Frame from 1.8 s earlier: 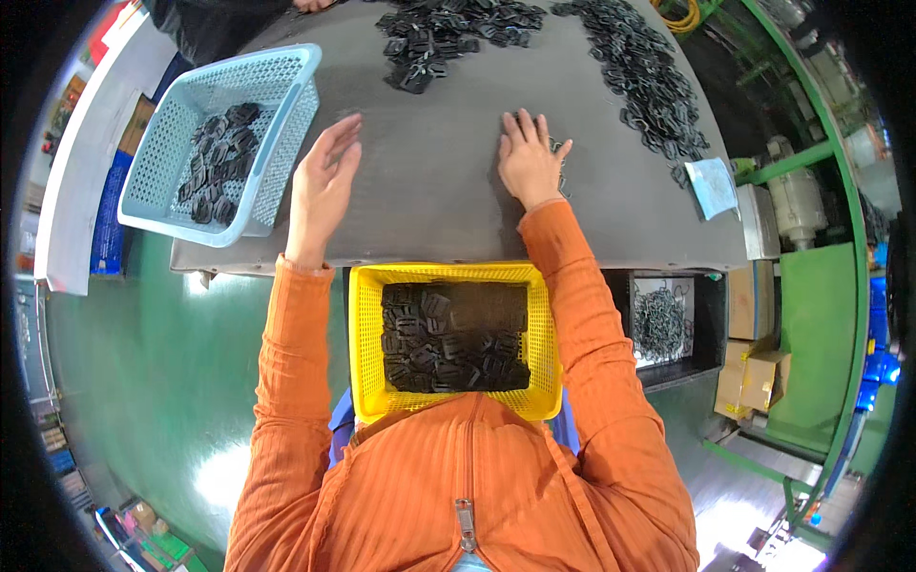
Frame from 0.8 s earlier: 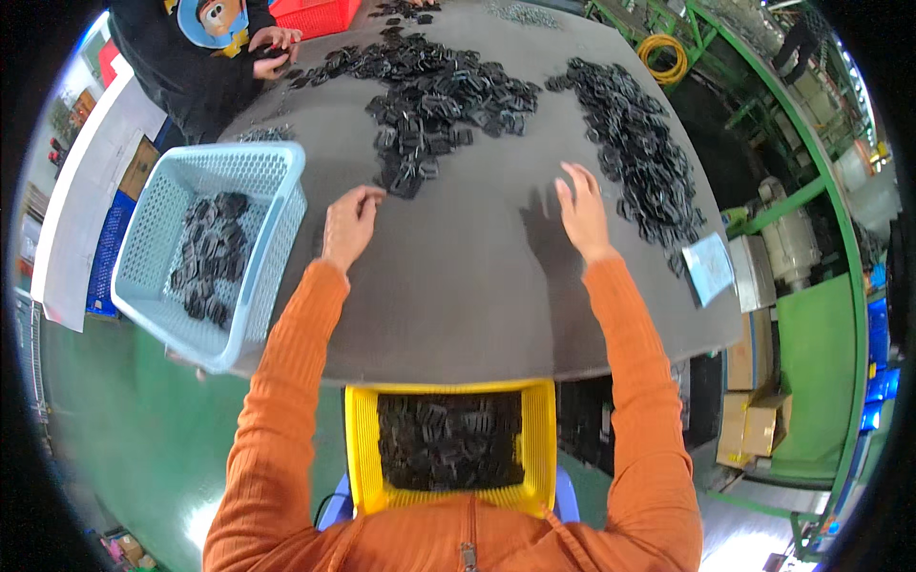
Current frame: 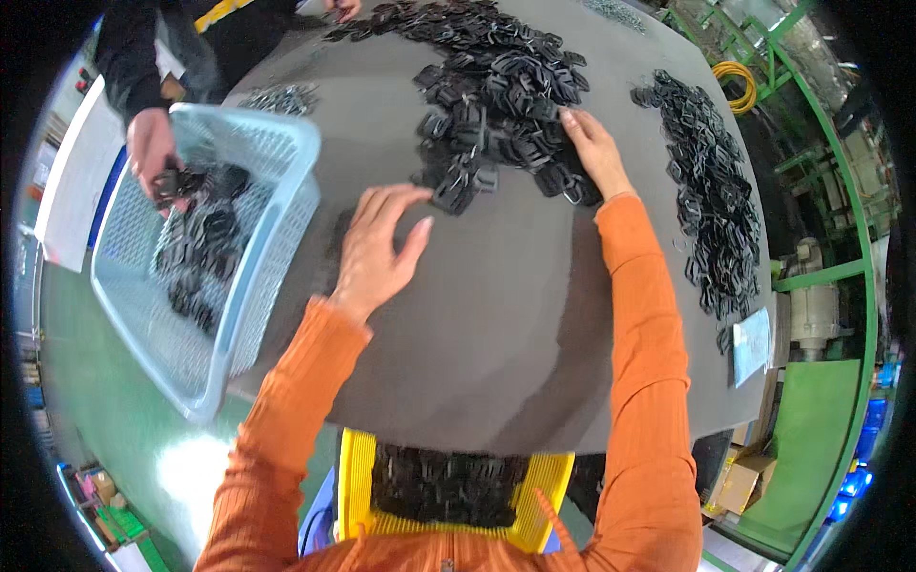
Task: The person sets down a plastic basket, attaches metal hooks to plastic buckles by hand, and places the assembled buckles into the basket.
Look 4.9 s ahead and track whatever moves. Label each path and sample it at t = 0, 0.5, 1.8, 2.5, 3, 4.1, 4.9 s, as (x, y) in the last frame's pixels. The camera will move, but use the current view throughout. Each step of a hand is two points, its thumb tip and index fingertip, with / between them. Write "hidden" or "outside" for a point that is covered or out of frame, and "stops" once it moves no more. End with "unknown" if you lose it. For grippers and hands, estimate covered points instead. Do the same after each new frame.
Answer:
pile of black plastic buckles: (544, 140) (510, 303) (523, 309) stops
black plastic buckle: hidden (515, 210) (515, 210) (552, 226) (596, 283) hidden hidden
left hand: (427, 224)/(427, 190) (436, 329)/(422, 271) (505, 226)/(500, 206) (518, 220)/(511, 205) (479, 226)/(473, 215) (453, 480)/(455, 458) (413, 239)/(380, 204)
right hand: (564, 117)/(561, 111) (532, 286)/(530, 263) (616, 243)/(610, 220) (559, 226)/(574, 203) (585, 281)/(580, 237) (515, 471)/(505, 442) (455, 240)/(457, 211)

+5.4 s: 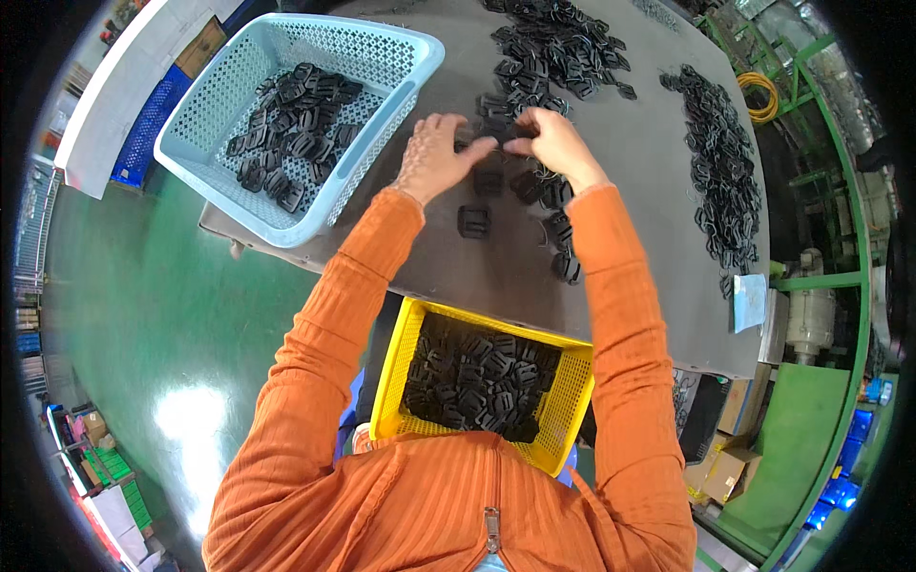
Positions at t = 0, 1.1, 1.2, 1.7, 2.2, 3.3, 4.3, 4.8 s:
black plastic buckle: hidden (524, 133) (520, 124) (463, 204) hidden hidden hidden hidden
black plastic buckle: hidden (548, 162) (546, 161) (557, 179) (588, 167) hidden hidden hidden
black plastic buckle: hidden hidden hidden hidden hidden hidden (634, 223) (607, 232)
left hand: (489, 154)/(465, 128) (521, 140)/(512, 133) (518, 142)/(508, 137) (465, 199)/(474, 202) (548, 220)/(539, 209) (536, 190)/(534, 171) (540, 184)/(546, 169) (581, 240)/(566, 227)
right hand: (508, 150)/(518, 124) (548, 169)/(558, 145) (548, 170)/(556, 149) (558, 188)/(561, 165) (590, 166)/(589, 155) (630, 198)/(637, 202) (642, 216)/(634, 205) (598, 248)/(614, 235)

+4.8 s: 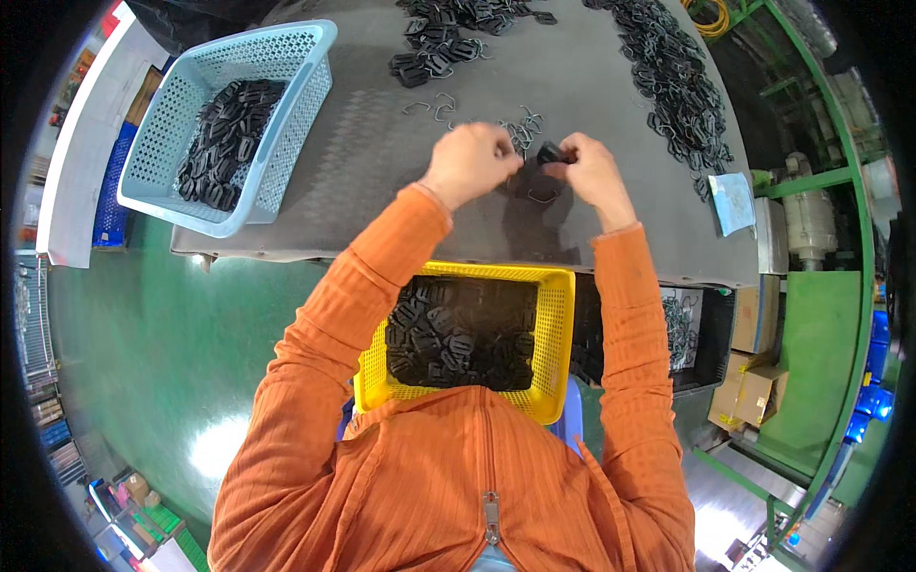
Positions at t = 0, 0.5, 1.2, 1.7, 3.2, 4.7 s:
black plastic buckle: hidden (480, 142) (475, 142) (487, 198) hidden hidden
black plastic buckle: hidden (505, 159) (543, 145) (540, 197) hidden hidden
bunch of metal hooks: (521, 132) (521, 132) (521, 132) (521, 132) (663, 316) hidden
heap of black plastic buckles: (455, 20) (455, 20) (455, 20) (455, 20) (455, 20) (475, 103)
left hand: (519, 165)/(503, 157) (463, 131)/(456, 143) (475, 153)/(464, 124) (483, 199)/(474, 190) (366, 103)/(368, 93) (387, 109)/(391, 96)
right hand: (545, 172)/(561, 157) (496, 249)/(500, 231) (558, 145)/(561, 134) (559, 195)/(556, 181) (685, 280)/(696, 264) (637, 212)/(660, 197)

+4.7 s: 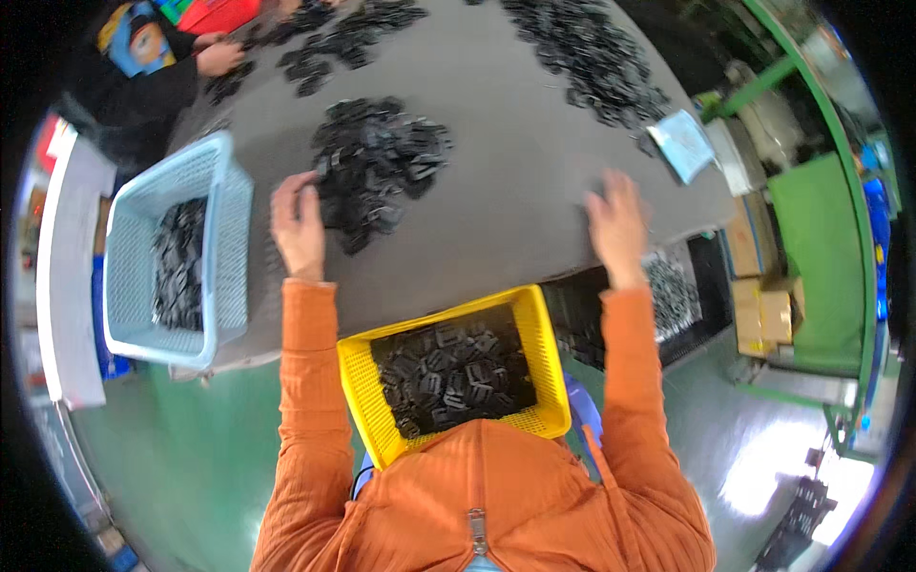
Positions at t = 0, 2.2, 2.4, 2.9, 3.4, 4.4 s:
heap of black plastic buckles: (375, 164) (379, 146) stops
black plastic buckle: hidden (518, 105) (489, 107) (489, 273) hidden hidden
black plastic buckle: hidden (417, 207) (417, 207) (427, 202) (282, 249) hidden
left hand: (310, 190)/(309, 177) (319, 173)/(324, 162) (323, 157)/(330, 148) (445, 212)/(424, 188) (272, 204)/(289, 212) (370, 200)/(356, 179)
right hand: (586, 198)/(605, 173) (504, 71)/(502, 67) (478, 108)/(484, 98) (481, 277)/(484, 265) (433, 159)/(431, 150) (396, 228)/(407, 205)

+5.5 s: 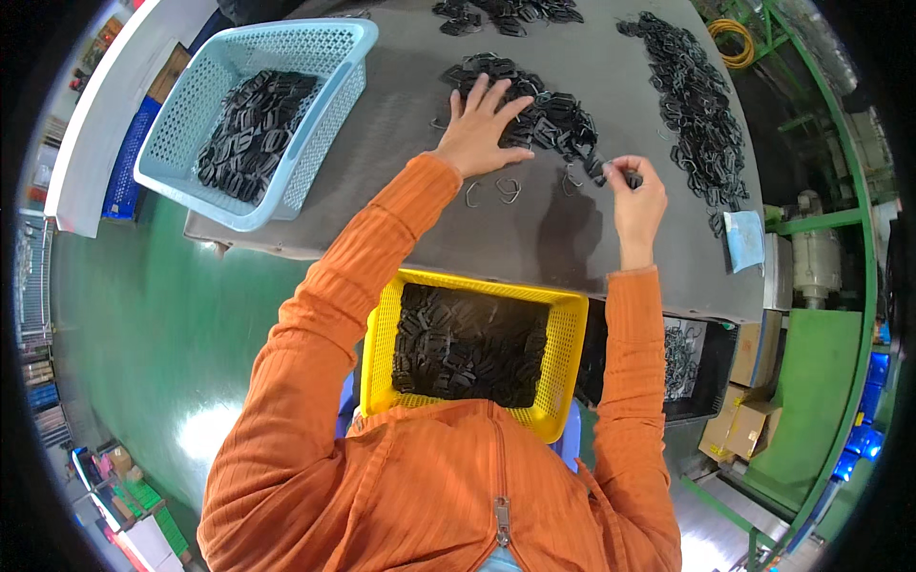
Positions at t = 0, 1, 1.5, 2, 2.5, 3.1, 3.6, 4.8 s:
heap of black plastic buckles: (527, 112) (520, 87) stops
black plastic buckle: hidden hidden hidden hidden (610, 106) (593, 126) hidden hidden
left hand: (526, 147)/(528, 99) (493, 190)/(497, 168) (482, 129)/(490, 118) (537, 70)/(533, 62) (501, 92)/(494, 98) (497, 101)/(495, 106) (492, 137)/(481, 136) (506, 114)/(498, 123)
right hand: (612, 164)/(622, 162) (531, 102)/(539, 93) (587, 112)/(591, 113) (593, 131)/(595, 126) (608, 83)/(601, 86) (572, 111)/(574, 112) (610, 119)/(611, 119) (606, 117)/(604, 119)

